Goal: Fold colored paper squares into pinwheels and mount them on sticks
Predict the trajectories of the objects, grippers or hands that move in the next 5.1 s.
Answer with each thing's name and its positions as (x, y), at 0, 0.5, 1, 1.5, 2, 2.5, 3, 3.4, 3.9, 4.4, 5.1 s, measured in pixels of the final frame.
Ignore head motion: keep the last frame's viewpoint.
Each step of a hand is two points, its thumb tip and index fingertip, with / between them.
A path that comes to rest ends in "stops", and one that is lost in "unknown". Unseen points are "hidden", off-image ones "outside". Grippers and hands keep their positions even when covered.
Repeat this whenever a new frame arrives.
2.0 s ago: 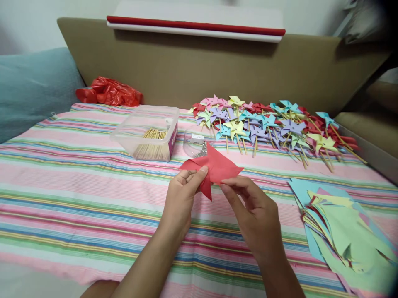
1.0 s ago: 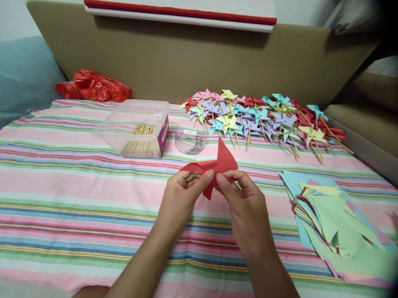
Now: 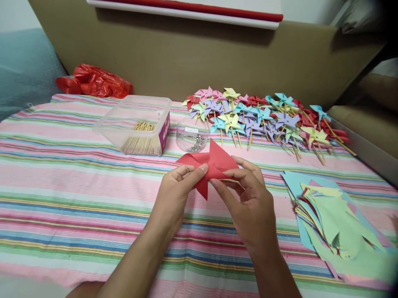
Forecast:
red paper pinwheel: (209, 166) (215, 169) (221, 188) (226, 172) (218, 171) (195, 166) (202, 168) (210, 170) (213, 170) (215, 170) (142, 139)
left hand: (209, 164)/(204, 179) (213, 169)/(204, 185) (219, 187)/(205, 205) (224, 177)/(222, 169) (213, 169)/(217, 179) (192, 159)/(198, 172) (200, 163)/(199, 183) (213, 169)/(211, 185) (217, 171)/(216, 185) (217, 173)/(209, 188) (140, 137)/(146, 147)
right hand: (215, 181)/(222, 175) (238, 171)/(248, 156) (221, 190)/(216, 190) (229, 172)/(224, 171) (223, 172)/(217, 173) (213, 190)/(208, 176) (215, 186)/(210, 182) (222, 179)/(222, 175) (220, 179)/(222, 178) (220, 178)/(220, 180) (217, 180)/(217, 182)

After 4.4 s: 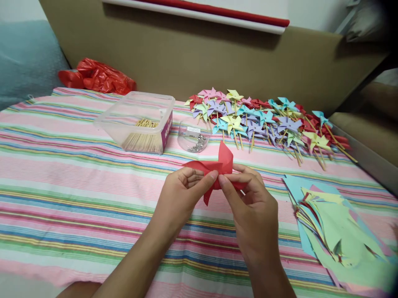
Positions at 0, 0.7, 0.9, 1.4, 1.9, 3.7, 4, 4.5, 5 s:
red paper pinwheel: (218, 170) (146, 133) (103, 125) (86, 121) (64, 119) (61, 116) (66, 111) (188, 137) (198, 143)
left hand: (221, 172)/(212, 188) (144, 131)/(150, 142) (95, 120)/(111, 134) (82, 119)/(91, 130) (58, 119)/(69, 129) (58, 114)/(64, 130) (69, 108)/(73, 133) (186, 134)/(186, 142) (200, 143)/(193, 152)
right hand: (223, 178)/(223, 180) (219, 181)/(219, 182) (202, 187)/(203, 192) (189, 138)/(189, 139) (192, 149)/(191, 147) (196, 134)/(199, 131) (222, 180)/(223, 177) (221, 228)/(219, 197) (215, 227)/(218, 199)

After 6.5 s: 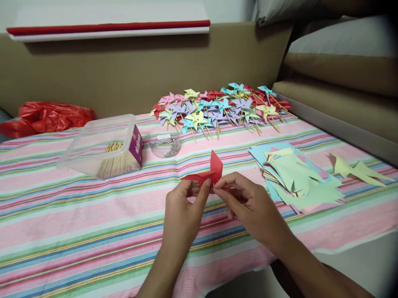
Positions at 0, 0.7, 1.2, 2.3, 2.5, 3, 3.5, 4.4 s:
red paper pinwheel: (210, 175) (211, 176) (213, 176) (218, 177) (218, 177) (220, 177) (222, 176) (215, 193)
small metal pin: (213, 188) (215, 184) (216, 184) (222, 184) (221, 184) hidden hidden hidden
left hand: (211, 181)/(210, 191) (215, 181)/(210, 195) (215, 183)/(209, 195) (220, 186)/(220, 183) (220, 187)/(221, 182) (218, 187)/(220, 184) (216, 187)/(219, 183) (210, 195)/(211, 182)
right hand: (217, 189)/(217, 192) (220, 184)/(217, 187) (220, 184)/(217, 188) (224, 184)/(223, 190) (225, 183)/(224, 188) (224, 183)/(231, 178) (221, 186)/(216, 176) (232, 190)/(221, 189)

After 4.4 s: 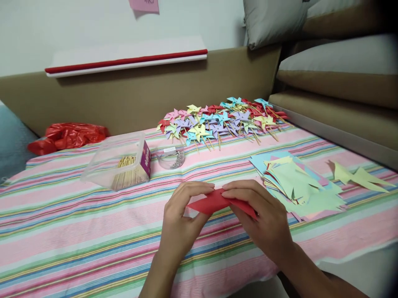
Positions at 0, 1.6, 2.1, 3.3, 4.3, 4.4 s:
red paper pinwheel: (218, 201) (206, 149) (200, 151) (167, 204) (177, 185) (179, 183)
wooden stick: hidden hidden (155, 185) (172, 190) (170, 202) (170, 203)
left hand: (214, 203)/(213, 191) (133, 146)/(126, 144) (157, 184)/(164, 194) (167, 203)/(172, 207) (164, 200)/(170, 205) (163, 198)/(169, 198)
right hand: (233, 198)/(222, 197) (202, 153)/(213, 167) (199, 156)/(213, 167) (175, 193)/(169, 195) (177, 185)/(178, 185) (176, 184)/(178, 182)

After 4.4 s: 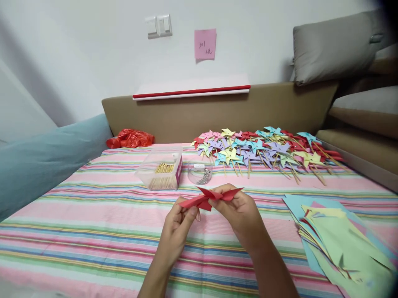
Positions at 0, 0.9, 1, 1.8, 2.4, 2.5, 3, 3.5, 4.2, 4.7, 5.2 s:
red paper pinwheel: (210, 198) (210, 189) (204, 184) (215, 191) (214, 192) (214, 192) (191, 185) (240, 145) (248, 133) stops
wooden stick: (198, 213) (200, 218) (197, 213) (210, 214) (210, 219) (210, 218) (197, 212) (244, 169) hidden hidden hidden
left hand: (194, 207)/(198, 208) (203, 211)/(204, 217) (199, 208)/(201, 215) (211, 210)/(211, 217) (213, 211)/(215, 217) (214, 211)/(216, 218) (197, 203)/(199, 203) (206, 208)/(213, 212) (211, 214)/(218, 222) (217, 219)/(223, 225) (219, 221)/(224, 228)
right hand: (209, 198)/(210, 197) (205, 193)/(212, 191) (201, 189)/(206, 191) (215, 192)/(218, 208) (213, 192)/(215, 205) (214, 190)/(215, 203) (195, 222)/(202, 232) (240, 177)/(241, 181) (275, 163)/(280, 165) (345, 265)/(328, 228) (350, 260)/(328, 236)

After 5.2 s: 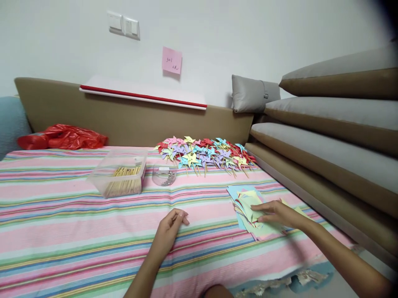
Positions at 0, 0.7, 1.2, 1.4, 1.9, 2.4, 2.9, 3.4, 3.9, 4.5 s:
light green paper square: (254, 204) (263, 207) (240, 169) (195, 185) (195, 191) (174, 198) (175, 194) (174, 194) (175, 193) (181, 202)
left hand: (185, 212)/(188, 219) (185, 212)/(189, 219) (183, 193)/(189, 199) (171, 175)/(182, 176) (192, 193)/(190, 188) (176, 198)/(171, 191) (176, 199)/(175, 193) (178, 201)/(177, 199) (177, 200)/(175, 200) (182, 209)/(178, 202)
right hand: (258, 219)/(249, 209) (259, 204)/(257, 210) (242, 167)/(236, 166) (204, 170)/(197, 172) (203, 182)/(196, 180) (192, 209)/(189, 195) (185, 202)/(180, 205) (180, 200)/(181, 202) (180, 199)/(182, 201) (183, 204)/(180, 204)

